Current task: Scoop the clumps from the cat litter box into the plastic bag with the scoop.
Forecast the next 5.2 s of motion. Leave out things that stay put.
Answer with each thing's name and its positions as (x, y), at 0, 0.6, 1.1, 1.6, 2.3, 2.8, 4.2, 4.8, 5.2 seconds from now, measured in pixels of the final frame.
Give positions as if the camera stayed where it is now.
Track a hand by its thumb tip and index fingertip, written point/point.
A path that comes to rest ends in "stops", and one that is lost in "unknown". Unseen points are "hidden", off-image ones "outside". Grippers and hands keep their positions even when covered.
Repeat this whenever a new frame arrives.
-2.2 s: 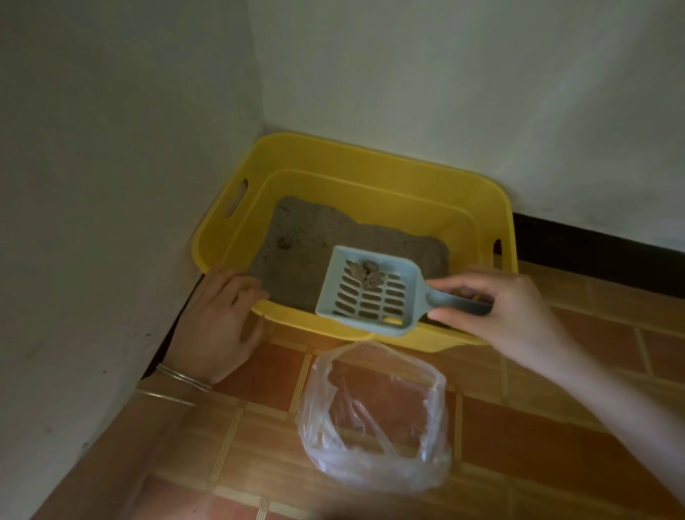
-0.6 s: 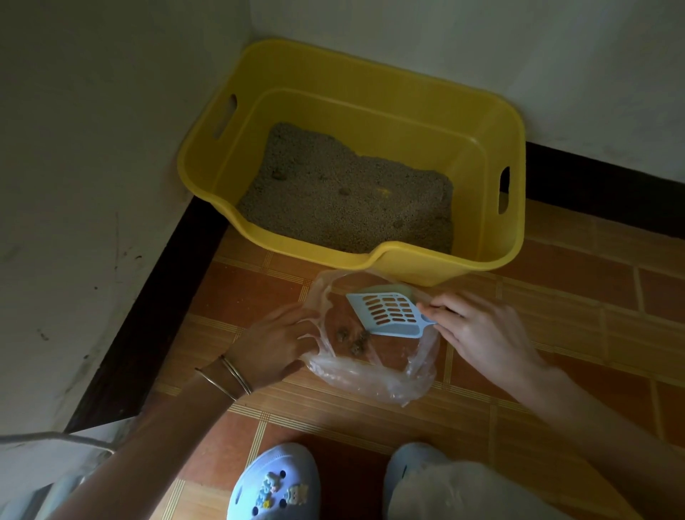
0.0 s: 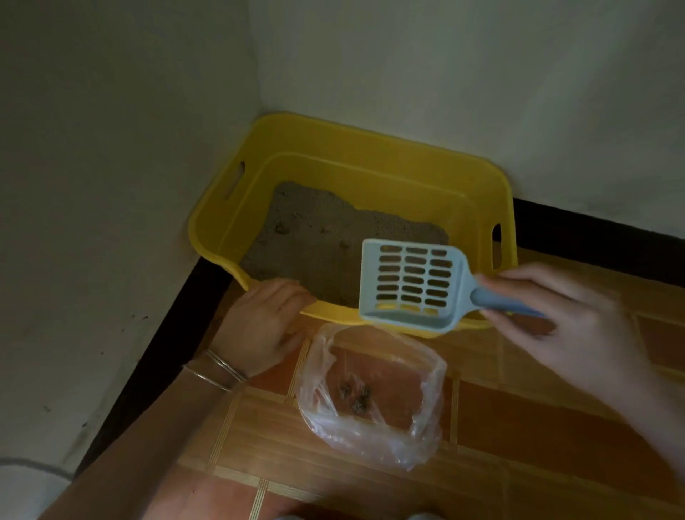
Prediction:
light blue litter scoop: (430, 287) (438, 265) (426, 268) (416, 249) (421, 245) (428, 217) (414, 274) (424, 281) (403, 277)
left hand: (309, 327)/(309, 302) (330, 315)/(324, 301) (331, 315)/(328, 297) stops
right hand: (489, 306)/(481, 274) (465, 253)/(476, 263) (446, 260)/(447, 259) (441, 242)/(433, 232) (446, 228)/(432, 222) (456, 185)/(451, 191) (441, 255)/(428, 250) (440, 259)/(428, 262) (433, 259)/(417, 256)

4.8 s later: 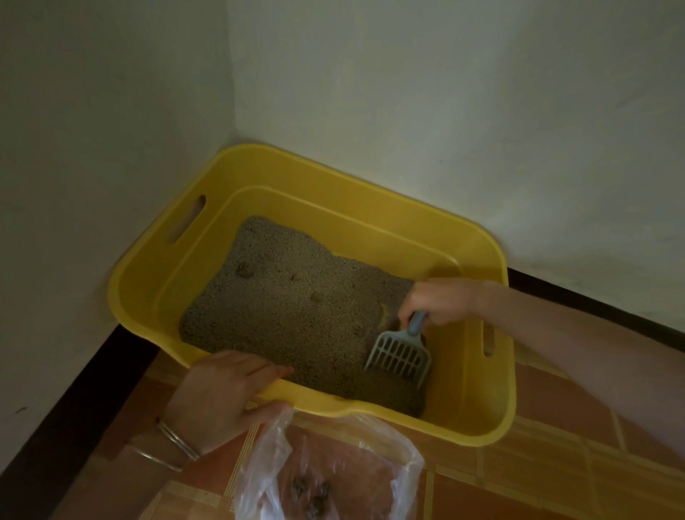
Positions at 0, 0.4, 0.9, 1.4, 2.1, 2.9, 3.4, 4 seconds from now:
light blue litter scoop: (401, 353) (379, 348) (395, 304) (400, 310) (328, 333) (318, 292) (307, 275) (303, 273)
left hand: (290, 407)/(294, 375) (288, 407)/(292, 376) (290, 409)/(292, 376) (290, 406)/(292, 374) (289, 408)/(292, 373) (261, 390)/(258, 367) (224, 357)/(225, 340) (197, 334)/(193, 329)
right hand: (421, 329)/(407, 330) (414, 330)/(396, 324) (428, 286)/(415, 275) (423, 288)/(414, 280) (360, 317)/(350, 307) (339, 294)/(331, 281) (340, 286)/(337, 268) (327, 273)/(325, 265)

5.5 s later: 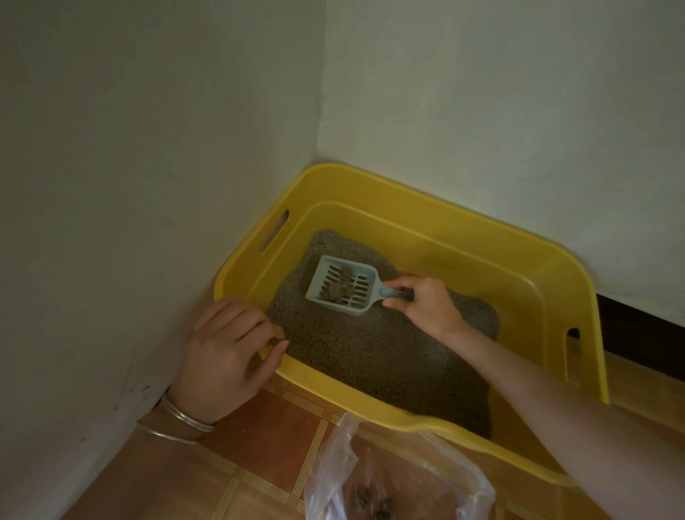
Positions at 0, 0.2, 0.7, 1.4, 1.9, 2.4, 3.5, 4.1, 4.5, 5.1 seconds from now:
light blue litter scoop: (352, 286) (355, 286) (379, 297) outside (429, 509) (424, 499) (482, 460) (435, 507) (449, 496) (463, 358)
clear plastic bag: (396, 479) (396, 479) (396, 479) (396, 479) (390, 504) (395, 505) outside (391, 508) (385, 489) (385, 489)
left hand: (285, 331)/(276, 336) (284, 332)/(277, 336) (284, 335)/(277, 337) (330, 480)/(337, 454) outside/(360, 485) outside/(346, 486) (330, 453)/(341, 412) outside/(355, 498) (335, 477)/(348, 431) (303, 375)/(305, 342)
right hand: (384, 302)/(382, 284) (388, 302)/(385, 285) (415, 313)/(411, 294) outside outside/(464, 502) outside/(474, 495) (560, 506)/(541, 447) outside/(476, 513) outside/(510, 491) (508, 378)/(502, 353)

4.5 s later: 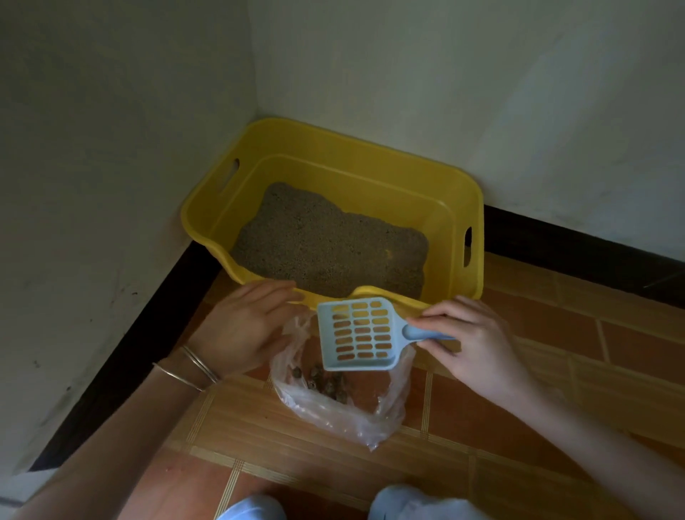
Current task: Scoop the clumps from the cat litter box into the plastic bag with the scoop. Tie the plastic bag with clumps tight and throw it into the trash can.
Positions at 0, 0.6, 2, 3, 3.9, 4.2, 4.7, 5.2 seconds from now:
light blue litter scoop: (372, 333) (384, 251) (341, 217) (295, 197) (354, 217) (377, 263) (374, 279) (356, 273)
left hand: (292, 335)/(301, 310) (261, 271)/(263, 254) (248, 251)/(244, 248) (244, 251)/(247, 250) (244, 252)/(245, 253) (248, 252)/(248, 252) (264, 270)/(266, 268) (289, 330)/(296, 317)
right hand: (418, 344)/(411, 320) (415, 258)/(412, 244) (363, 224)/(367, 214) (314, 208)/(317, 198) (382, 231)/(382, 221) (400, 267)/(404, 263) (400, 290)/(401, 276) (374, 314)/(367, 290)

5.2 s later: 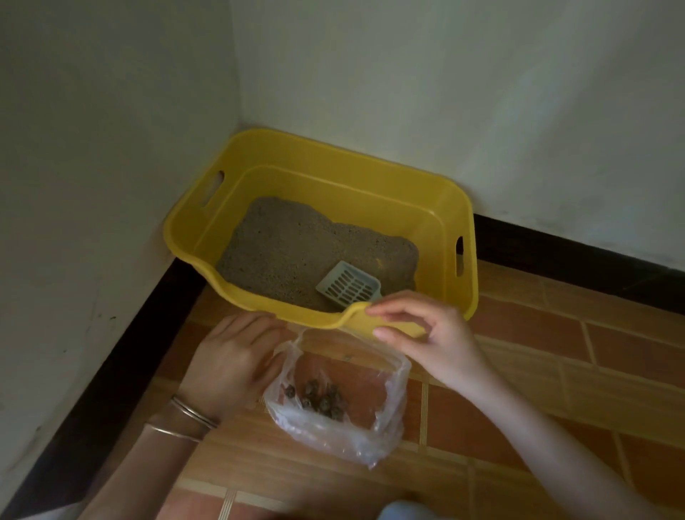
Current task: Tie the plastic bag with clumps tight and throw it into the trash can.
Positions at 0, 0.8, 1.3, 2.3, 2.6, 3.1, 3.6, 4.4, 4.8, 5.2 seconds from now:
clear plastic bag: (337, 396) (337, 395) (331, 405) (328, 402) (331, 399) (322, 374) (326, 385) stops
left hand: (283, 351)/(289, 336) (281, 389)/(293, 358) (264, 399)/(279, 370) (295, 374)/(289, 368) (299, 344)/(290, 342) (290, 328)/(286, 327) (292, 326)/(290, 321) (267, 320)/(268, 314) (266, 320)/(265, 313) (274, 317)/(267, 319)
right hand: (373, 334)/(365, 309) (394, 403)/(377, 378) (382, 411)/(379, 404) (365, 400)/(357, 388) (373, 400)/(362, 390) (366, 375)/(361, 378) (359, 397)/(382, 385) (410, 385)/(372, 376) (373, 372)/(361, 372) (373, 330)/(365, 345)

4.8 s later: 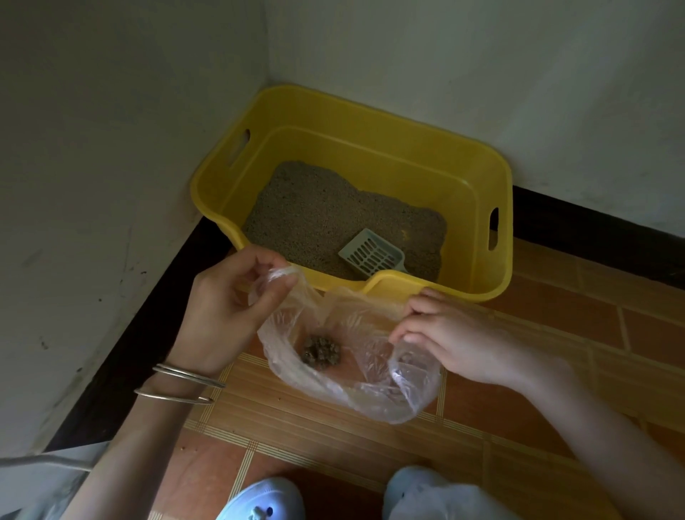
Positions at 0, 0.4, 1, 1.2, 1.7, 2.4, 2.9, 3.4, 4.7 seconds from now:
clear plastic bag: (349, 347) (346, 344) (342, 322) (352, 322) (354, 343) (356, 344) (355, 346) (354, 340) (344, 350)
left hand: (292, 276)/(290, 270) (301, 272)/(292, 275) (321, 267)/(314, 270) (316, 272)/(311, 274) (325, 283)/(335, 289) (343, 303)/(343, 276) (342, 290)/(344, 302) (341, 286)/(331, 290) (348, 306)/(351, 310)
right hand: (395, 337)/(383, 337) (402, 290)/(392, 307) (395, 291)/(390, 282) (397, 280)/(395, 269) (380, 290)/(368, 258) (359, 294)/(371, 278) (347, 311)/(346, 305) (356, 292)/(363, 297) (354, 302)/(368, 303)

